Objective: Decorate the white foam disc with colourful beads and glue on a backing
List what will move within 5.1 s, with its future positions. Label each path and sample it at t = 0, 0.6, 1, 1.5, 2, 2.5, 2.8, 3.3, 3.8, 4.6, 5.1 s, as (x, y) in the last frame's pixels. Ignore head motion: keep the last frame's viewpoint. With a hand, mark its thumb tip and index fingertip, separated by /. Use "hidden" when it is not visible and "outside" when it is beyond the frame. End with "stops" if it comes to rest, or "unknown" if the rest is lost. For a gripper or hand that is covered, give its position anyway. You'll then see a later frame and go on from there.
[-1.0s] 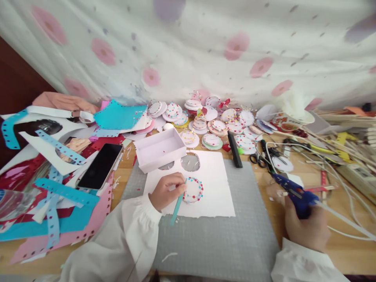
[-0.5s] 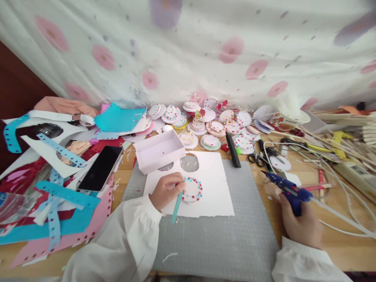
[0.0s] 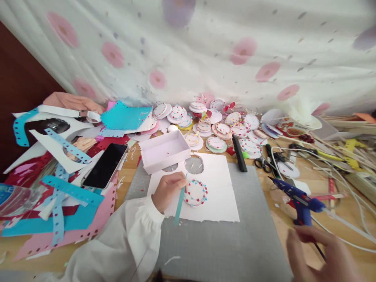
teal tweezers: (180, 204) (188, 215) (229, 195) (220, 194) (217, 196) (218, 196) (217, 194) (215, 191) stops
left hand: (187, 180)/(186, 194) (189, 179)/(182, 193) (194, 195)/(191, 178) (202, 208)/(199, 181) (202, 206)/(198, 182) (202, 206)/(198, 182) (202, 206)/(199, 182) stops
right hand: (271, 229)/(282, 225) (183, 194)/(181, 197) (219, 184)/(226, 188) (210, 187)/(215, 190) (207, 188)/(212, 191) (208, 188)/(215, 193) (208, 187)/(214, 190) (207, 185)/(212, 188) (208, 184)/(213, 188) (207, 184)/(211, 188) (209, 184)/(215, 188)

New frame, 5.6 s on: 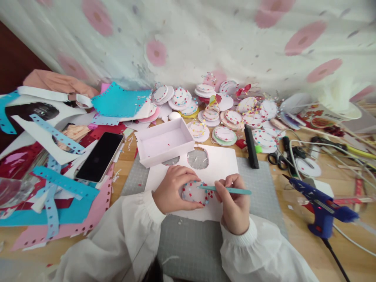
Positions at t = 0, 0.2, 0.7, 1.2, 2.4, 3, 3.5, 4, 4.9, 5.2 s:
teal tweezers: (226, 190) (225, 190) (263, 181) (235, 187) (216, 193) stops
left hand: (204, 210)/(201, 182) (204, 208)/(201, 182) (202, 206)/(202, 177) (195, 188)/(190, 184) (194, 187)/(194, 187) (194, 186)/(194, 186) (194, 186)/(195, 185) (193, 185)/(195, 186) stops
right hand: (218, 181)/(227, 189) (218, 181)/(228, 188) (260, 177)/(254, 172) (222, 182)/(219, 184) (203, 194)/(205, 197) stops

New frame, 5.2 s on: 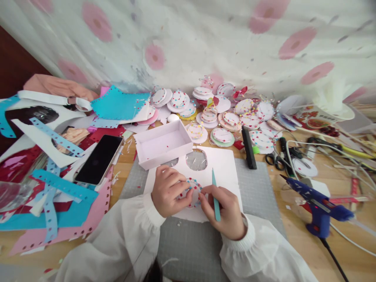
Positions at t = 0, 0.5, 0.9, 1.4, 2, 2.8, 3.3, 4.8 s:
teal tweezers: (215, 196) (214, 197) (212, 198) (214, 195) (215, 191) (230, 186) (235, 188) (218, 190)
white foam disc with red and blue beads: (190, 193) (190, 192) (190, 191) (189, 190) (191, 190) (194, 192) (201, 212) (201, 212)
left hand: (192, 187)/(191, 189) (191, 187)/(192, 189) (192, 187)/(191, 190) (194, 190)/(194, 184) (201, 200)/(200, 178) (203, 206)/(199, 175) (169, 185)/(172, 182) (197, 203)/(199, 186)
right hand: (201, 196)/(201, 198) (200, 196)/(201, 200) (199, 197)/(201, 202) (201, 193)/(200, 195) (203, 189)/(199, 189) (222, 179)/(212, 181) (223, 175)/(214, 181) (207, 188)/(202, 191)

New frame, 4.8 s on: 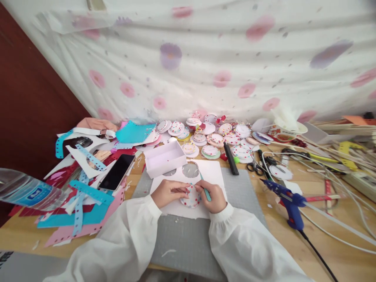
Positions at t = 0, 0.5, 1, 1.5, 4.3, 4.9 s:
teal tweezers: (206, 189) (204, 190) (202, 187) (202, 188) (219, 175) (219, 175)
plain white backing disc: (262, 125) (262, 125) (262, 125) (262, 125) (222, 112) (173, 187)
left hand: (188, 196)/(191, 186) (189, 195)/(191, 186) (190, 195)/(191, 186) (191, 195)/(192, 187) (170, 168)/(174, 169) (159, 183)/(159, 174)
right hand: (197, 187)/(194, 191) (196, 187)/(193, 191) (194, 188)/(194, 192) (193, 188)/(194, 192) (222, 100)/(222, 110) (196, 185)/(193, 179)

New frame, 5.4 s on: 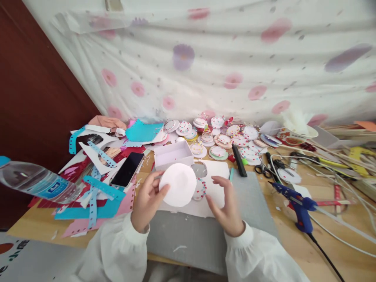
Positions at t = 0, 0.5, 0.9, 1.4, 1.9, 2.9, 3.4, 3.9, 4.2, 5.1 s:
white foam disc with red and blue beads: (199, 189) (197, 189) (197, 189) (197, 187) (210, 179) (199, 189) stops
plain white backing disc: (178, 185) (194, 197) (171, 193) (173, 188) (197, 193) (195, 190) stops
shallow white bead box: (173, 154) (173, 154) (173, 154) (173, 154) (173, 154) (178, 166) (176, 163) (177, 159) (176, 154) (174, 156)
left hand: (170, 185)/(165, 173) (186, 199)/(184, 187) (164, 196)/(171, 201) (171, 193)/(173, 196) (204, 207)/(201, 199) (174, 182)/(178, 186) (182, 170)/(181, 173) (185, 163)/(187, 166) (185, 162)/(187, 163) (178, 161)/(178, 161)
right hand: (209, 194)/(214, 178) (200, 196)/(202, 189) (194, 210)/(201, 178) (197, 197)/(205, 176) (208, 190)/(220, 171) (199, 202)/(204, 177) (200, 189)/(197, 172) (203, 188)/(201, 171) (206, 184)/(205, 170) (205, 190)/(208, 175)

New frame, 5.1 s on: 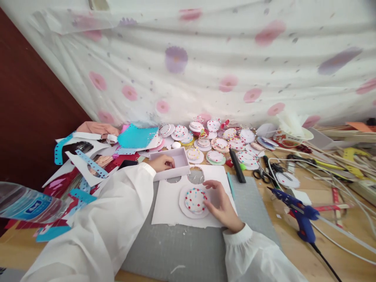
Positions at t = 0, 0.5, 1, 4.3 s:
white foam disc with red and blue beads: (196, 200) (207, 181) (207, 181) (205, 176)
left hand: (175, 169)/(174, 169) (166, 172)/(169, 170) (187, 182)/(189, 177) (196, 208)/(189, 190)
right hand: (204, 201)/(206, 185) (206, 191)/(219, 173) (210, 201)/(208, 194) unknown

